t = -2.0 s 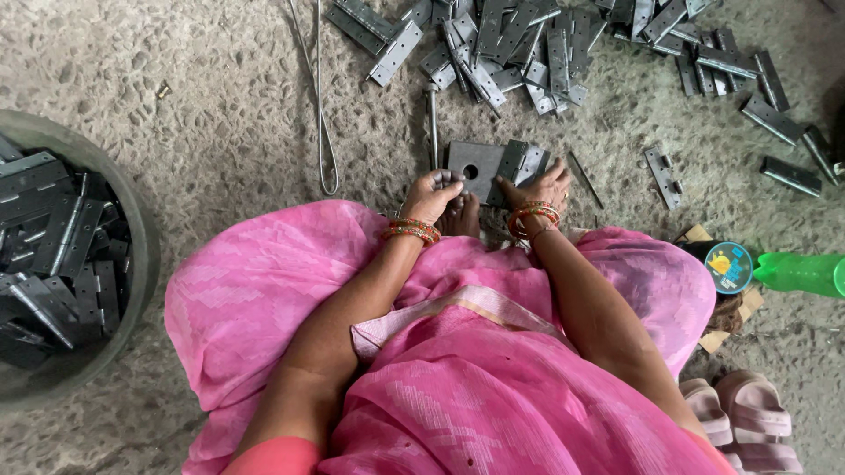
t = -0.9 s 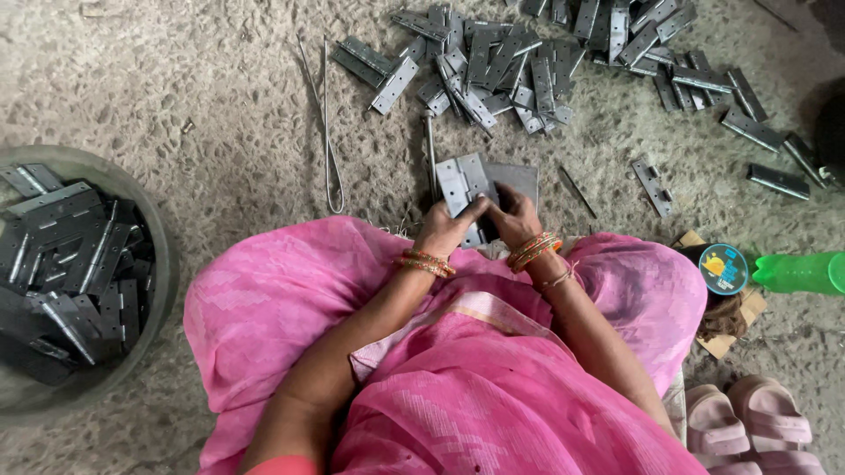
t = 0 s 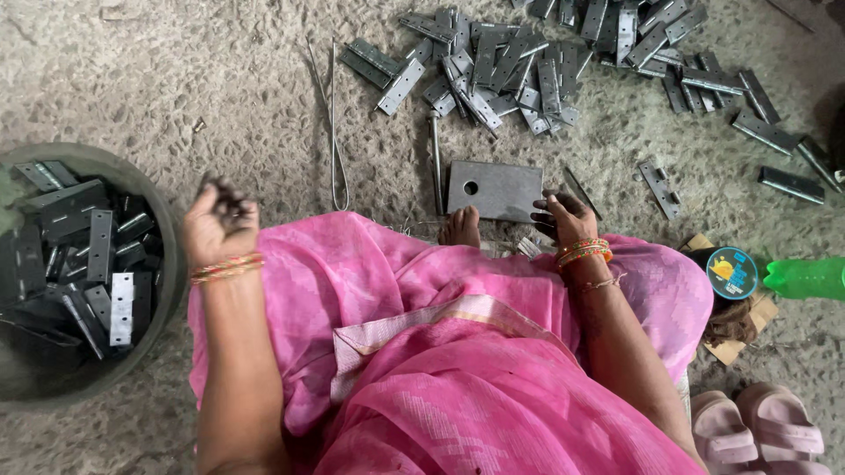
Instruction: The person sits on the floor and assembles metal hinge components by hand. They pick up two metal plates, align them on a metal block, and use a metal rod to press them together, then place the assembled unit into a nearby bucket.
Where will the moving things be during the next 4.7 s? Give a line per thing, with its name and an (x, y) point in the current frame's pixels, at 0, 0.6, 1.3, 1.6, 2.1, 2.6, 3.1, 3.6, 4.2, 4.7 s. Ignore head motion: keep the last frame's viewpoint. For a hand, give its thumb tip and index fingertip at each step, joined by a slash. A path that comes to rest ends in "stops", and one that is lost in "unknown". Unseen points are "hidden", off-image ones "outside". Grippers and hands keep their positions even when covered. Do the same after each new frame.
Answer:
metal rod hammer: (437, 165) (437, 165) (437, 165) (437, 165) (437, 165) (437, 165) (437, 165) (428, 158) (400, 161) (500, 83)
steel hinge with holes: (481, 110) (481, 110) (481, 110) (486, 112) (473, 151) (514, 109) (525, 139) (533, 160) (520, 169) (521, 171)
left hand: (207, 179)/(211, 176) (417, 197)/(422, 194) (466, 120)/(445, 98) (474, 112)/(459, 70) (451, 147)/(445, 144) (475, 120)/(485, 100) (480, 167)/(503, 158) (431, 171)/(429, 152) (404, 165)/(397, 180) (480, 152)/(485, 121)
right hand: (550, 190)/(542, 185) (616, 126)/(610, 118) (570, 129)/(566, 122) (563, 130)/(558, 125) (556, 135)/(549, 130) (548, 142)/(543, 137) (506, 182)/(507, 144) (503, 173)/(498, 162) (496, 185)/(486, 170) (497, 185)/(487, 171)

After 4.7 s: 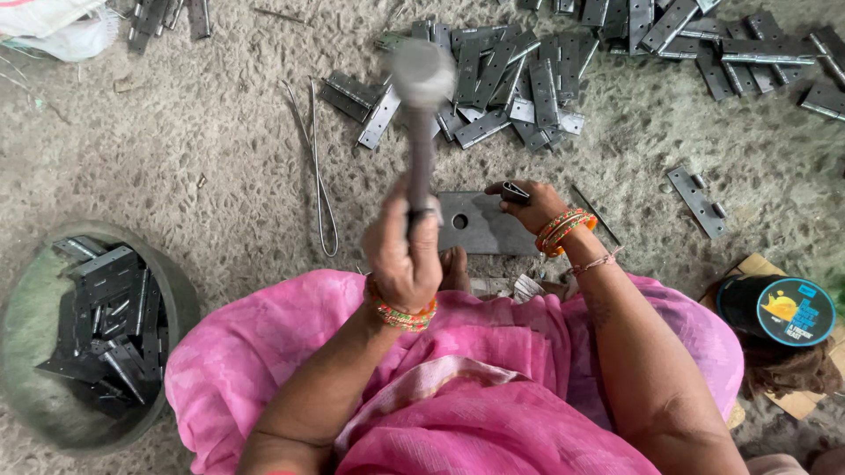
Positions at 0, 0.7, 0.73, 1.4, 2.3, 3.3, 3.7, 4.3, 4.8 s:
metal rod hammer: (420, 145) (451, 181) (475, 175) (505, 192) (454, 185) (385, 200) stops
steel hinge with holes: (515, 194) (515, 198) (514, 198) (517, 203) (513, 199) (501, 221) (476, 174) (514, 200) (509, 210)
left hand: (422, 213)/(422, 179) (447, 225)/(439, 188) (461, 224)/(457, 188) (477, 234)/(479, 197) (441, 220)/(437, 207) (493, 254)/(498, 242) (486, 213)/(474, 197) (512, 230)/(502, 214) (495, 221)/(495, 211)
right hand: (499, 205)/(487, 190) (497, 210)/(487, 197) (496, 208)/(490, 195) (500, 209)/(500, 197) (503, 205)/(502, 188) (487, 205)/(497, 214) (557, 130)/(538, 143) (513, 183)/(527, 169) (517, 191)/(508, 186)

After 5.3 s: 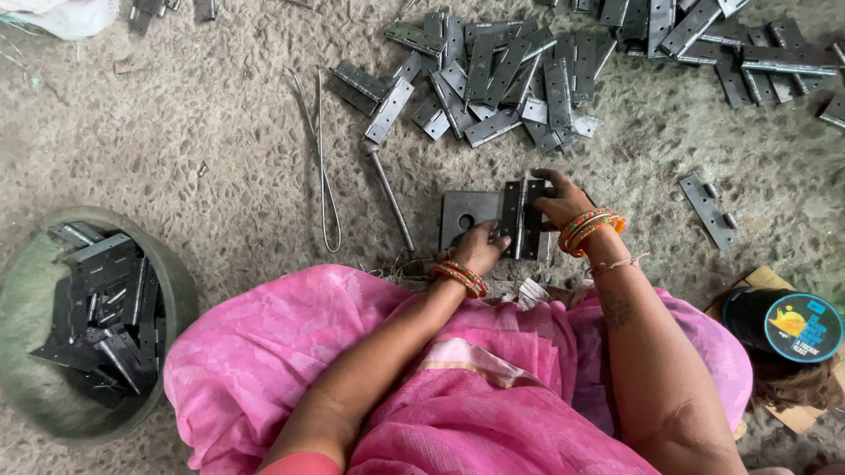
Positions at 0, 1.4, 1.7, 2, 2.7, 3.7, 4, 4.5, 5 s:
steel hinge with holes: (492, 128) (474, 161) (451, 133) (455, 199) (516, 205) (512, 222) (504, 220) stops
steel hinge with holes: (389, 110) (389, 110) (389, 110) (389, 110) (389, 110) (389, 110) (389, 110) (394, 99) (408, 129)
left hand: (511, 235)/(506, 226) (472, 183)/(456, 178) (448, 168)/(436, 155) (441, 226)/(434, 211) (502, 211)/(499, 206) (504, 241)/(498, 216) (456, 191)/(451, 173) (392, 111)/(381, 103) (426, 134)/(422, 147)
right hand: (528, 200)/(526, 167) (548, 184)/(536, 166) (548, 185)/(536, 167) (548, 187)/(535, 170) (518, 192)/(518, 177) (533, 198)/(531, 170) (542, 194)/(538, 167) (551, 173)/(547, 157) (541, 162)/(533, 144)

